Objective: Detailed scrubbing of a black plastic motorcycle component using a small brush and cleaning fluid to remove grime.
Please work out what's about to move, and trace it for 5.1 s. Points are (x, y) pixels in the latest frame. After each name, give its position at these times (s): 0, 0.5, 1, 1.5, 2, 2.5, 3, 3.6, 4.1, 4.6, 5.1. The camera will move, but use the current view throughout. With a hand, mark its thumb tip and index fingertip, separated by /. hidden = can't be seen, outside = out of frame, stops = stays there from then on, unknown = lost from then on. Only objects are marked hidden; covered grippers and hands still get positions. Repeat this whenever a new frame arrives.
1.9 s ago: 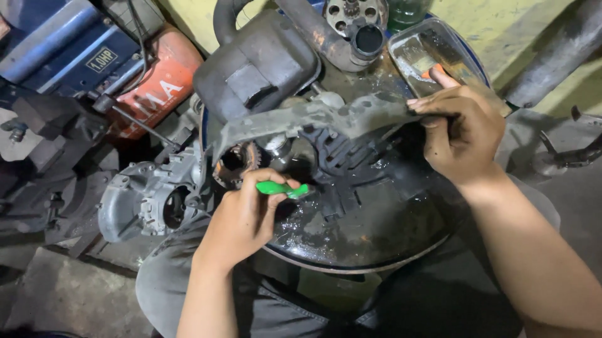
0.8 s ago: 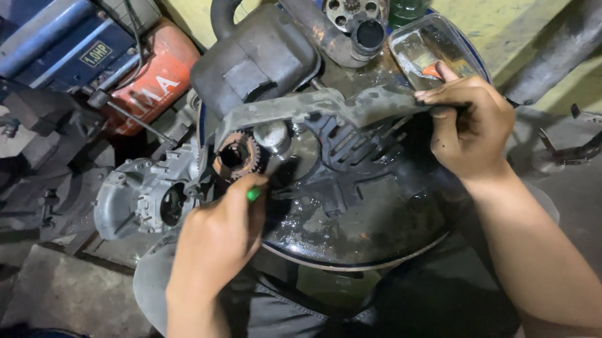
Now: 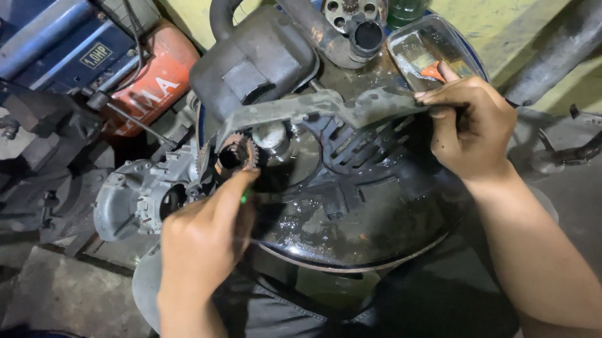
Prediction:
green-handled brush: (245, 197) (272, 207) (261, 198) (270, 200) (259, 202) (261, 210) (255, 205) (264, 209) (256, 198) (267, 199) (283, 211)
left hand: (240, 204)/(244, 171) (279, 236)/(308, 208) (279, 230)/(287, 214) (289, 228)/(297, 214) (286, 230)/(286, 220) (291, 234)/(291, 219) (293, 233)/(288, 224) (290, 234)/(292, 216) (290, 229)/(288, 221) (290, 223)/(294, 207) (305, 234)/(312, 218)
right hand: (438, 99)/(436, 102) (447, 92)/(446, 97) (454, 91)/(455, 93) (448, 88)/(454, 91) (445, 87)/(454, 91) (447, 87)/(453, 91) (448, 86)/(454, 91) (446, 87)/(454, 91) (448, 90)/(454, 92) (449, 89)/(456, 96) (451, 88)/(457, 96)

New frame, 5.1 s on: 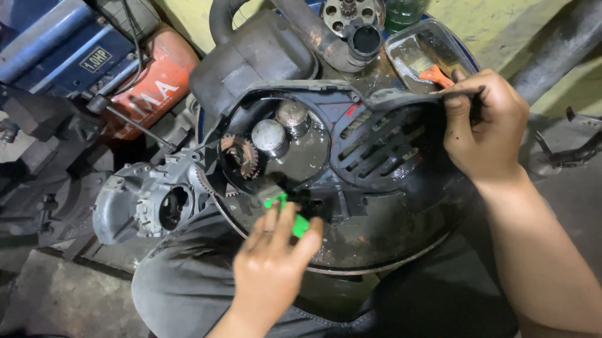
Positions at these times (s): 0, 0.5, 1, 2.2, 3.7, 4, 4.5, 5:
black plastic vented engine cover: (335, 146) (336, 146) (338, 149) (338, 151) (330, 175) (334, 186) (333, 174) (335, 161)
green-handled brush: (284, 210) (265, 202) (253, 188) (278, 154) (348, 231) (313, 244) (309, 238) (311, 239)
left hand: (306, 234)/(313, 217) (289, 227)/(290, 212) (284, 211)/(280, 207) (306, 179)/(303, 182) (346, 233)/(363, 226) (328, 220)/(318, 228) (320, 218)/(324, 215) (320, 225)/(323, 225)
right hand: (449, 89)/(454, 97) (448, 90)/(453, 93) (443, 91)/(447, 93) (440, 91)/(443, 96) (448, 204)/(469, 190) (458, 199)/(470, 205) (449, 209)/(472, 193) (451, 208)/(470, 187)

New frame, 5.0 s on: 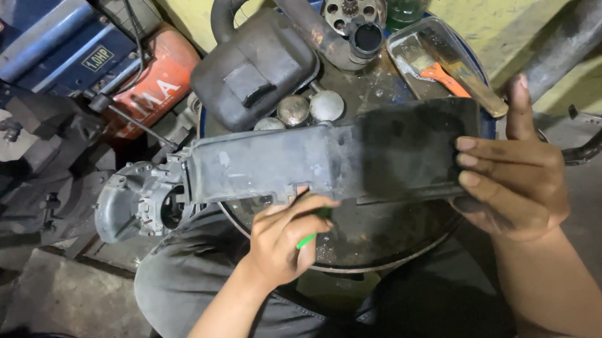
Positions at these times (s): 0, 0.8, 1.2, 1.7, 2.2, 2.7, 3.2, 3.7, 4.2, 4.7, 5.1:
black plastic vented engine cover: (334, 160) (335, 136) (325, 137) (320, 152) (317, 152) (318, 150) (337, 154) (347, 148) (328, 150) stops
green-handled brush: (309, 237) (329, 217) (316, 201) (310, 184) (280, 152) (289, 141) (315, 130) (336, 141) (298, 130) (280, 122) (298, 129)
left hand: (319, 223)/(322, 223) (334, 248)/(333, 241) (310, 224)/(316, 222) (308, 205)/(307, 197) (281, 178)/(279, 167) (290, 181)/(299, 160) (321, 168)/(330, 148) (338, 179)/(348, 160) (309, 164)/(317, 145) (281, 169)/(294, 139) (290, 166)/(303, 141)
right hand: (449, 206)/(468, 185) (478, 103)/(479, 102) (441, 92)/(446, 97) (418, 95)/(418, 98) (414, 94)/(413, 99) (419, 91)/(418, 99) (422, 92)/(421, 98) (424, 93)/(423, 98) (425, 91)/(426, 98) (429, 90)/(427, 97) (432, 89)/(429, 93)

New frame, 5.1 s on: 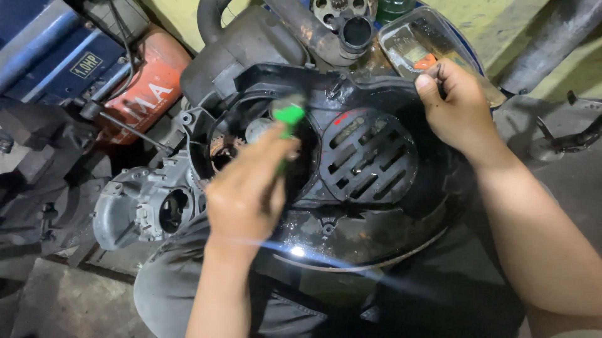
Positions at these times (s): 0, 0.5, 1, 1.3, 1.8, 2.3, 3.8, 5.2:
black plastic vented engine cover: (322, 146) (327, 142) (326, 134) (329, 130) (327, 122) (325, 132) (315, 154) (317, 151)
green-handled brush: (285, 130) (192, 141) (174, 169) (169, 186) (207, 202) (269, 186) (360, 186) (360, 169)
left hand: (280, 168)/(291, 141) (190, 149)/(175, 146) (164, 181)/(149, 188) (162, 198)/(142, 205) (210, 198)/(189, 190) (271, 193)/(263, 184) (357, 191)/(365, 184) (352, 190)/(366, 175)
right hand: (423, 81)/(420, 85) (436, 77)/(436, 81) (447, 72)/(447, 76) (452, 71)/(453, 73) (461, 65)/(466, 71) (439, 73)/(440, 78) (395, 95)/(393, 98) (405, 89)/(404, 89)

